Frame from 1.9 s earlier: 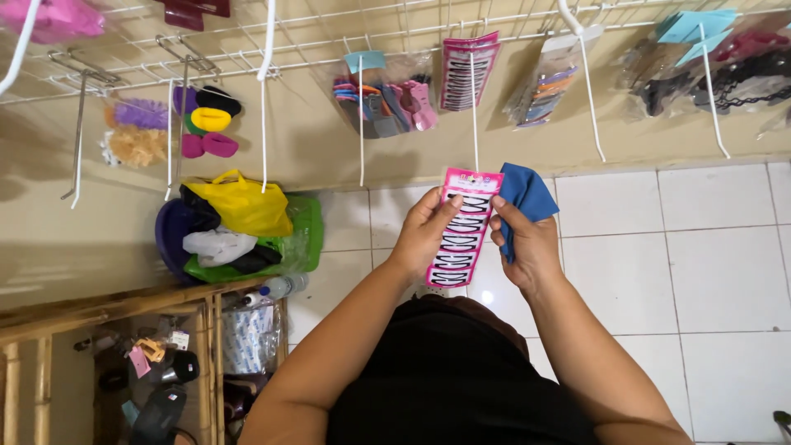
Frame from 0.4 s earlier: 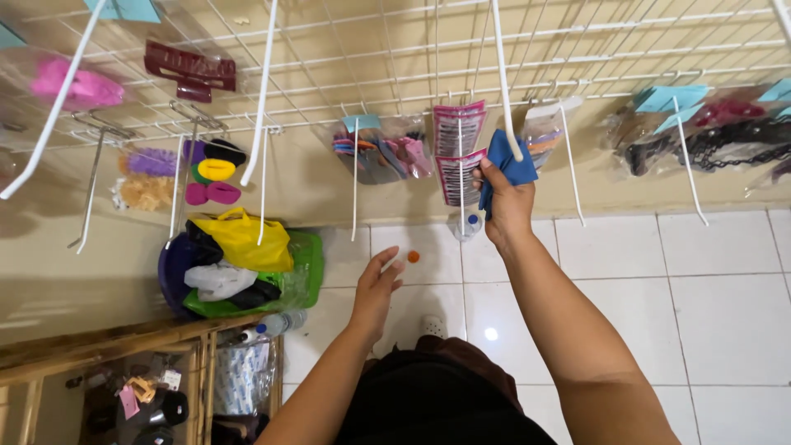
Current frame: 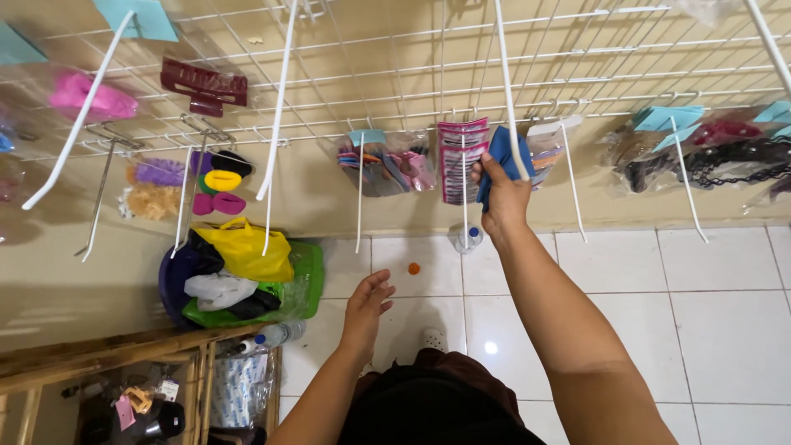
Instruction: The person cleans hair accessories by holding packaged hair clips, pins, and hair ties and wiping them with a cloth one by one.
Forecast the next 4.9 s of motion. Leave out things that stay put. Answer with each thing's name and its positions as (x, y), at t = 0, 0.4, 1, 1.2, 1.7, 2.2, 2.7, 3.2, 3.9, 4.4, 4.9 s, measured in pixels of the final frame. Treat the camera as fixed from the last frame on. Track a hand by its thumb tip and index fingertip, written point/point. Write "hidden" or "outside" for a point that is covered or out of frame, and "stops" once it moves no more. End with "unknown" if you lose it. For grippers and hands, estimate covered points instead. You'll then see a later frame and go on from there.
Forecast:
pink card of black hair clips: (460, 168) (453, 167) (400, 253) stops
blue cloth: (507, 157) (514, 156) (404, 346) (286, 420) outside outside outside outside outside outside outside
packaged yellow flower clip with pink tag: hidden hidden outside outside outside outside outside outside outside outside (175, 384)
left hand: (382, 287)/(389, 274) (360, 301)/(367, 290) (326, 371)/(326, 357) (264, 428)/(248, 410) outside outside outside outside outside outside outside
right hand: (485, 156)/(491, 150) (492, 153)/(502, 146) (396, 342)/(392, 331) (278, 417)/(273, 405) outside outside outside outside outside outside outside

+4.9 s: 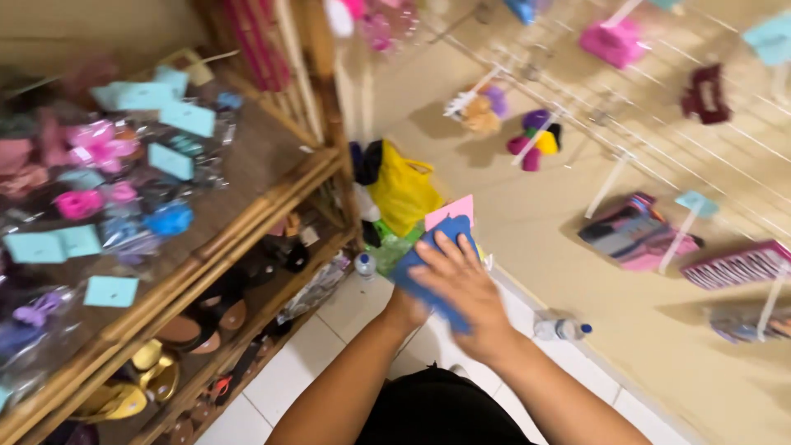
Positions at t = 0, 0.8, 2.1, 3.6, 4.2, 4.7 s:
blue cloth: (433, 266) (611, 260) (604, 245) (598, 270) stops
packaged yellow flower clip with pink tag: (452, 220) (541, 290) (542, 265) (540, 252) (543, 255) (554, 245)
left hand: (440, 271)/(447, 242) (582, 259)/(586, 246) (563, 208)/(591, 210) (565, 203)/(593, 208) (564, 198)/(593, 197) (574, 206)/(600, 201)
right hand: (454, 301)/(420, 273) (609, 284)/(607, 252) (602, 259)/(607, 223) (585, 296)/(590, 265) (591, 288)/(603, 257) (590, 289)/(603, 255)

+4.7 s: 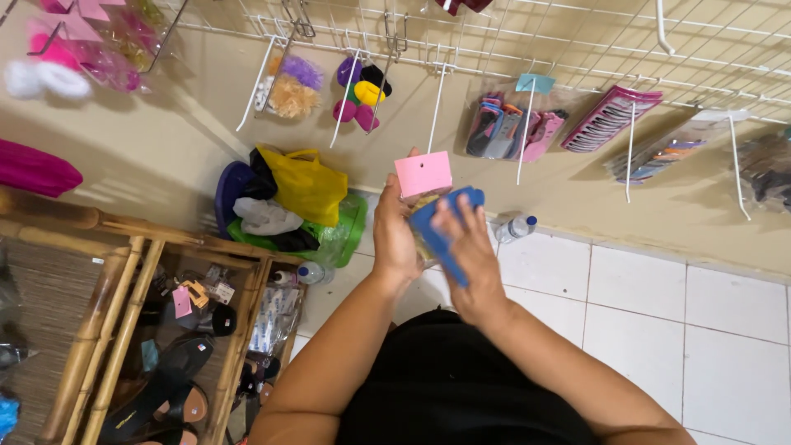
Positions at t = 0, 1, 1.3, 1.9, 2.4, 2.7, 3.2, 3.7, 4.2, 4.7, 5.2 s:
blue cloth: (442, 229) (522, 207) (499, 215) (454, 218) (451, 188) (438, 201) (446, 188) (436, 200) (434, 254) (431, 251) (419, 220)
packaged yellow flower clip with pink tag: (423, 200) (472, 198) (454, 207) (425, 187) (430, 221) (423, 225) (434, 240) (432, 248) (406, 220) (413, 219) (430, 266)
left hand: (390, 176)/(420, 152) (438, 192)/(386, 152) (410, 188)/(450, 171) (409, 190)/(449, 177) (408, 197)/(440, 177) (393, 188)/(431, 177) (394, 188)/(439, 186) (391, 187)/(434, 191) (357, 182)/(411, 180) (375, 189)/(414, 192) (437, 230)/(437, 203)
right hand: (443, 251)/(434, 217) (491, 213)/(497, 177) (492, 211)/(478, 192) (446, 241)/(440, 205) (445, 213)/(440, 176) (438, 233)/(422, 198) (441, 209)/(432, 180) (435, 227)/(423, 199) (445, 279)/(423, 257) (447, 277)/(417, 253) (426, 235)/(408, 217)

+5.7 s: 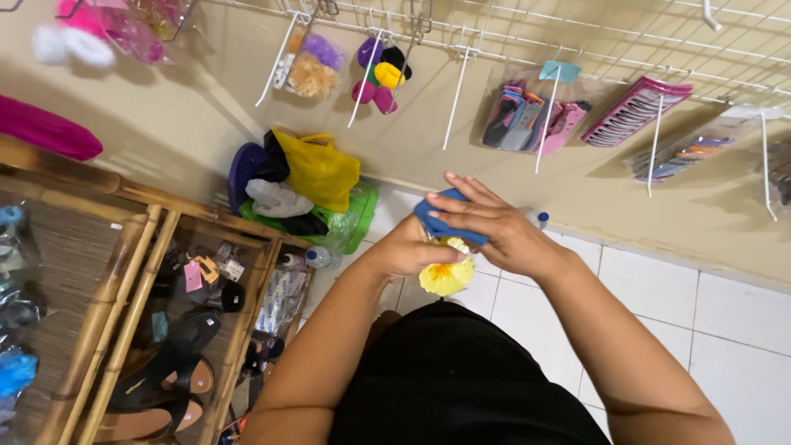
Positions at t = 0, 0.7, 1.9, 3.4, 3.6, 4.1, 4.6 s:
blue cloth: (447, 216) (465, 219) (412, 169) (480, 234) (443, 242) (461, 217) (490, 220)
packaged yellow flower clip with pink tag: (445, 267) (439, 262) (424, 237) (428, 225) (415, 226) (437, 255) (440, 261)
left hand: (459, 257)/(470, 224) (449, 253)/(467, 229) (417, 202)/(433, 196) (410, 208)/(393, 165) (439, 233)/(428, 167) (431, 234)/(456, 237) (442, 245)/(469, 242)
right hand: (473, 241)/(434, 218) (480, 235)/(452, 212) (417, 181)/(406, 159) (450, 227)/(468, 205) (435, 250)/(443, 220) (472, 227)/(465, 189) (511, 223)/(504, 187)

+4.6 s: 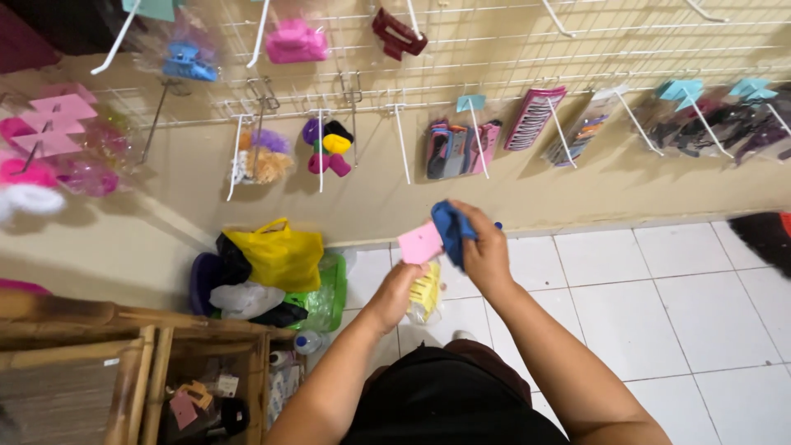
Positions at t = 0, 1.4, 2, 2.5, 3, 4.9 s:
blue cloth: (451, 231) (629, 179) outside outside outside hidden
packaged yellow flower clip with pink tag: (424, 282) (578, 208) outside outside outside hidden
left hand: (421, 267)/(441, 257) (579, 178)/(580, 172) outside outside outside (734, 136)/(772, 112)
right hand: (469, 227)/(452, 200) (613, 167)/(607, 162) outside outside outside unknown

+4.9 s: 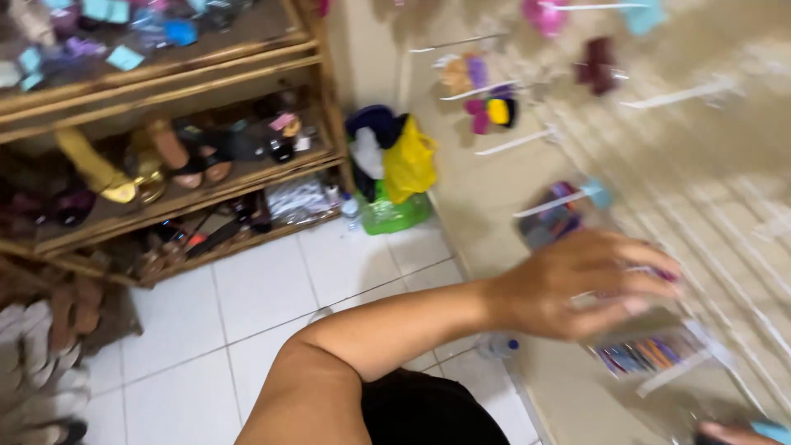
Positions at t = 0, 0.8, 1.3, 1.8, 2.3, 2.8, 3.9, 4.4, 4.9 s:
blue cloth: hidden (320, 137) (268, 43) outside outside (318, 26) (535, 267) (553, 315) (553, 307)
packet of small blue and black clips with blue tag: hidden outside outside outside outside outside (471, 257) (511, 326) (510, 307)
left hand: (632, 303)/(665, 295) (209, 81)/(190, 56) (200, 89)/(166, 33) (197, 76)/(170, 34) (193, 76)/(164, 34) (200, 76)/(157, 30) (470, 236)/(490, 243) (538, 299)/(553, 306) (532, 269)/(547, 279)

